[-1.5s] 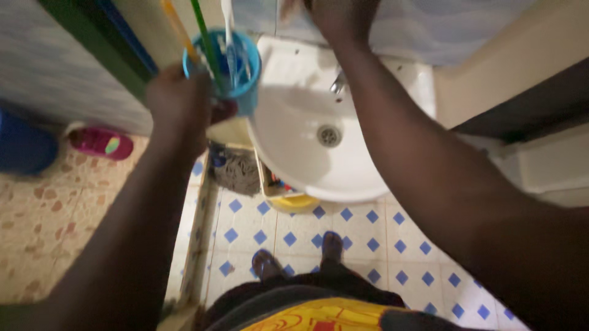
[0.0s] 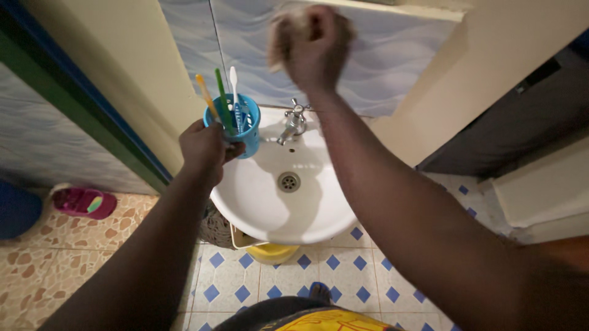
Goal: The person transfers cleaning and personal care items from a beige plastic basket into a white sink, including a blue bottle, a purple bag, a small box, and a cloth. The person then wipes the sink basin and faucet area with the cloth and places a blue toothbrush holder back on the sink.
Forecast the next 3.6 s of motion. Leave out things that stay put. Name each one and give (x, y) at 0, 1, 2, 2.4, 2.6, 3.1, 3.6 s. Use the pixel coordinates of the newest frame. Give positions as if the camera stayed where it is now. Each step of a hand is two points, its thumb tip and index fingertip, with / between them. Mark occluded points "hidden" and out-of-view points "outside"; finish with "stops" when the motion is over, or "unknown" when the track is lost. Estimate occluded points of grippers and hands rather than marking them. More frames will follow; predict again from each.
blue toothbrush holder with toothbrushes: (235, 124) (241, 117) (203, 147) (183, 145) (175, 140) (208, 117) (232, 109)
beige cleaning cloth: (285, 39) (319, 97) (243, 88) (257, 112) (241, 127) (253, 139) (335, 116)
left hand: (220, 118)/(228, 123) (227, 111)/(234, 115) (187, 154)/(195, 143) (168, 151)/(176, 143) (159, 146)/(168, 139) (194, 120)/(203, 116) (220, 99)/(227, 109)
right hand: (291, 23)/(309, 18) (318, 102)/(334, 99) (245, 87)/(246, 77) (240, 131)/(246, 127) (242, 138)/(246, 124) (261, 160)/(252, 139) (333, 133)/(336, 113)

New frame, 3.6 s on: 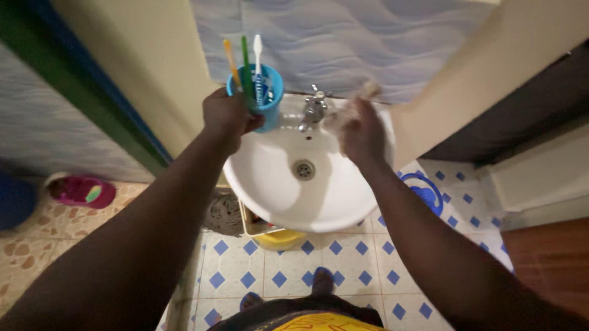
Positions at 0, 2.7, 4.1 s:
blue toothbrush holder with toothbrushes: (258, 96) (291, 74) (291, 74)
beige cleaning cloth: (354, 106) (503, 90) (211, 133)
left hand: (246, 85)/(252, 95) (440, 109)/(434, 97) (219, 137)/(199, 129)
right hand: (352, 122)/(356, 102) (515, 63)/(497, 67) (244, 116)/(249, 100)

